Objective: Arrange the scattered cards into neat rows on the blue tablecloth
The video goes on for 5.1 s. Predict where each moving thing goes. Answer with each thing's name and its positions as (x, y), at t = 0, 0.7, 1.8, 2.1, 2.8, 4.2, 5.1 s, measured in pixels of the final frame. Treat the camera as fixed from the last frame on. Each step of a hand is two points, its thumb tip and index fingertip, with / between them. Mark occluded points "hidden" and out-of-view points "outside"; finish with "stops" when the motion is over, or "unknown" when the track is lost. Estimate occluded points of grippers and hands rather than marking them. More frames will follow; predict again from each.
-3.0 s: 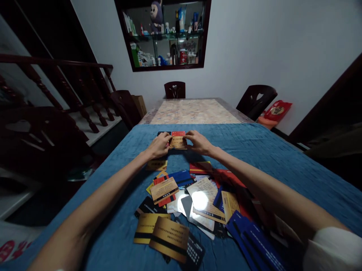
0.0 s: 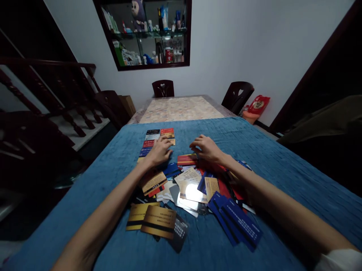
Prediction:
red card: (187, 160) (187, 160) (187, 158) (188, 157) (188, 156) (188, 154) (182, 152)
left hand: (172, 151)/(174, 147) (184, 166)/(183, 165) (181, 158)/(183, 160) (177, 157)/(184, 157) (177, 159)/(185, 151) (180, 162)/(185, 149) (173, 158)/(177, 147)
right hand: (191, 148)/(189, 149) (193, 163)/(193, 160) (195, 156)/(192, 159) (195, 153)/(192, 156) (195, 153)/(191, 149) (194, 158)/(190, 147) (190, 156)/(186, 147)

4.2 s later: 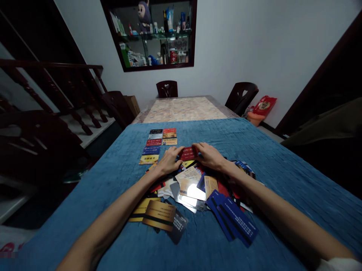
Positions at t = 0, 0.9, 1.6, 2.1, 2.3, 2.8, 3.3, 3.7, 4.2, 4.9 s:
red card: (189, 154) (182, 151) (153, 140) (151, 141) (151, 142) (152, 142) stops
left hand: (181, 160)/(186, 149) (174, 157)/(179, 146) (149, 146)/(152, 141) (148, 144)/(151, 141) (147, 145)/(151, 142) (148, 146)/(151, 144) (148, 146)/(151, 144) (148, 146)/(151, 145) (147, 145)/(151, 144) (152, 139)/(155, 141)
right hand: (195, 157)/(191, 147) (191, 156)/(187, 147) (164, 142)/(163, 140) (160, 143)/(161, 142) (160, 144)/(161, 143) (160, 144)/(161, 144) (159, 145)/(161, 144) (159, 145)/(161, 144) (163, 144)/(162, 143) (186, 146)/(186, 148)

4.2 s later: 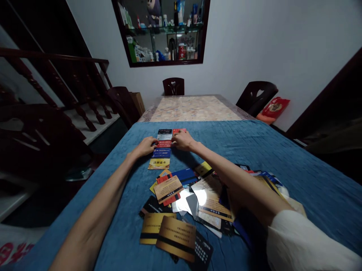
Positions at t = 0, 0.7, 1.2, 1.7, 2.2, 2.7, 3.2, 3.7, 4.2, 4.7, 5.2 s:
yellow card with black stripe: (204, 169) (204, 169) (204, 169) (206, 166) (205, 165) (206, 165) (206, 165) (205, 162) (204, 160) (202, 160) (201, 158)
left hand: (156, 146)/(159, 145) (163, 140)/(165, 142) (192, 159)/(193, 164) (199, 167)/(200, 171) (200, 168)/(199, 173) (204, 173)/(203, 171) (205, 168)/(201, 171) (201, 160)/(200, 166) (195, 157)/(197, 160) (193, 156)/(196, 159) (190, 161)/(196, 154)
right hand: (173, 145)/(172, 144) (202, 149)/(200, 152) (213, 162)/(208, 160) (216, 168)/(207, 166) (216, 169)/(206, 166) (215, 170)/(206, 166) (212, 166)/(206, 164) (214, 158)/(208, 158) (216, 156)/(208, 153) (215, 157)/(209, 156) (215, 161)/(208, 155)

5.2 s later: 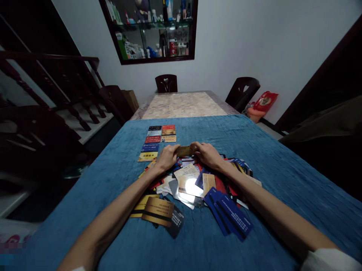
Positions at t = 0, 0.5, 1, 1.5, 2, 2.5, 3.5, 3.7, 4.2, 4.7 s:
yellow card with black stripe: (185, 151) (185, 149) (185, 149) (184, 148) (185, 149) (186, 145) (184, 137) stops
left hand: (175, 153)/(181, 148) (175, 153)/(179, 146) (175, 152)/(180, 145) (177, 153)/(180, 144) (178, 155)/(181, 144) (178, 152)/(182, 143) (178, 143)/(179, 140) (178, 143)/(179, 141) (178, 142)/(181, 141) (179, 142)/(182, 141)
right hand: (197, 153)/(191, 148) (196, 152)/(190, 146) (196, 152)/(190, 144) (195, 152)/(190, 143) (195, 154)/(190, 145) (195, 151)/(190, 142) (190, 142)/(189, 139) stops

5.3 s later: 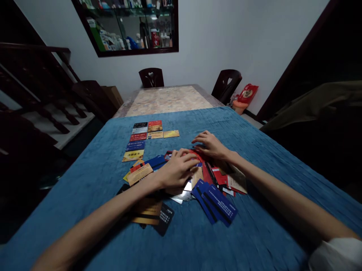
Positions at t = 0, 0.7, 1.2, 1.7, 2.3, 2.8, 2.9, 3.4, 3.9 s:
dark blue card with white text: (221, 204) (205, 186) (188, 171) (186, 170) (186, 167) (184, 163) (185, 162) (183, 161) (178, 159)
left hand: (194, 172)/(201, 165) (197, 197)/(201, 183) (185, 183)/(186, 172) (178, 178)/(185, 171) (177, 169)/(183, 166) (171, 167)/(180, 160) (171, 166)/(179, 159) (170, 163)/(178, 156) (168, 161)/(172, 152)
right hand: (194, 147)/(190, 145) (196, 163)/(190, 163) (192, 186)/(186, 171) (193, 177)/(189, 171) (198, 163)/(193, 164) (194, 166)/(190, 162) (193, 166)/(189, 160) (191, 165)/(186, 154) (188, 162)/(183, 149)

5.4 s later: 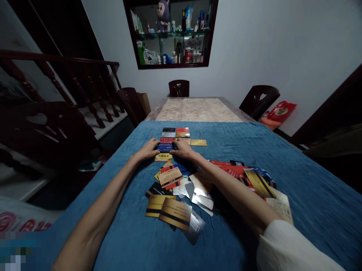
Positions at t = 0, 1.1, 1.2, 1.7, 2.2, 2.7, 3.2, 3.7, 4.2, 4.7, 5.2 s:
gold card with black stripe: (259, 184) (259, 184) (259, 184) (259, 184) (259, 184) (259, 184) (257, 181) (246, 177) (239, 174) (234, 167) (232, 166)
left hand: (159, 152)/(163, 145) (159, 151)/(162, 147) (159, 151)/(162, 148) (163, 143)/(163, 141) (182, 146)/(184, 148) (235, 185)/(238, 182) (255, 191)/(256, 190) (239, 185)/(239, 181) (230, 177)/(231, 178) (223, 164)/(226, 171) (222, 164)/(226, 168)
right hand: (170, 152)/(172, 144) (170, 151)/(170, 146) (170, 151)/(170, 146) (184, 144)/(183, 143) (215, 153)/(214, 154) (252, 163)/(249, 164) (252, 171)/(245, 170) (247, 180)/(241, 173) (246, 183)/(239, 176) (247, 170)/(241, 172) (244, 172)/(240, 173)

